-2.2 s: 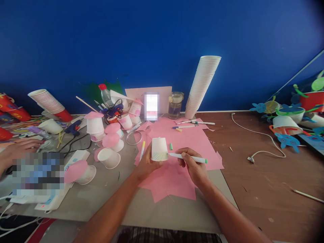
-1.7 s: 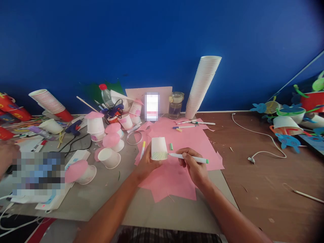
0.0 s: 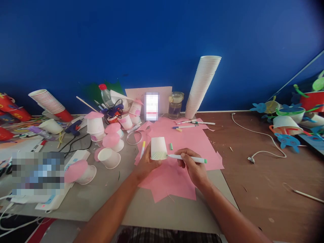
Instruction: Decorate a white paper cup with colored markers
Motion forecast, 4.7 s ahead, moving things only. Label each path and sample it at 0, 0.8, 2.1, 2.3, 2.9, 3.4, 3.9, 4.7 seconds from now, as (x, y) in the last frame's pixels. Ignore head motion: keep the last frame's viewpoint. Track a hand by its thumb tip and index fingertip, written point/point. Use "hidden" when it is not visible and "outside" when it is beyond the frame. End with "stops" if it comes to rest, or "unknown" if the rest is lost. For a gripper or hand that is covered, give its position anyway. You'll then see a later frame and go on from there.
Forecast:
white marker with green end: (187, 159) (188, 158) (185, 167) (184, 168) (184, 167) (182, 168) (180, 170) (187, 163)
left hand: (163, 160)/(157, 140) (163, 160)/(158, 140) (167, 162)/(161, 142) (167, 162)/(160, 141) (168, 162)/(161, 140) (169, 162)/(163, 142) (170, 160)/(163, 142) (167, 163)/(160, 141)
right hand: (181, 154)/(175, 156) (181, 153)/(176, 155) (176, 161)/(169, 161) (176, 161)/(169, 162) (175, 161)/(169, 161) (174, 162)/(167, 162) (171, 164)/(165, 165) (179, 157)/(172, 158)

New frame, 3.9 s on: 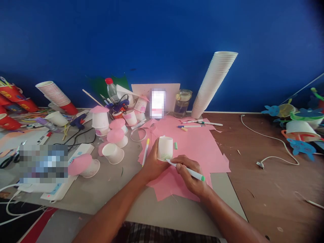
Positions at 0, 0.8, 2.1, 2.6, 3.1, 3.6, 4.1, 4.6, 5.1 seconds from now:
white marker with green end: (186, 170) (194, 163) (191, 164) (196, 157) (196, 156) (194, 160) (193, 161) stops
right hand: (177, 163)/(170, 164) (186, 157)/(178, 158) (183, 157)/(176, 158) (192, 152)/(184, 148) (191, 153)/(185, 147) (186, 157)/(182, 156) (185, 157)/(181, 157) (185, 158)/(181, 157) (183, 160)/(179, 158)

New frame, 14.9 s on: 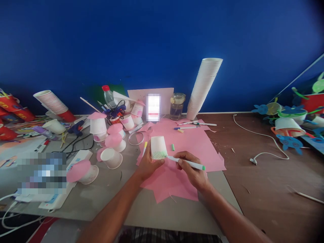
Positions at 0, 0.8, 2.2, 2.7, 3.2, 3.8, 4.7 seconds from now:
white paper cup with green marks: (158, 148) (158, 147) (159, 148) (159, 149) (160, 149) (164, 153) (161, 156)
white marker with green end: (186, 162) (186, 162) (189, 159) (188, 158) (191, 156) (185, 155) (191, 159)
left hand: (166, 158)/(156, 139) (165, 158)/(155, 139) (166, 160)/(157, 139) (166, 161)/(158, 140) (167, 161)/(157, 139) (169, 166)/(158, 141) (164, 161)/(155, 144)
right hand: (179, 160)/(175, 159) (179, 159)/(175, 158) (182, 155)/(178, 156) (181, 155)/(177, 156) (183, 152)/(179, 145) (176, 155)/(175, 145) (192, 153)/(177, 154)

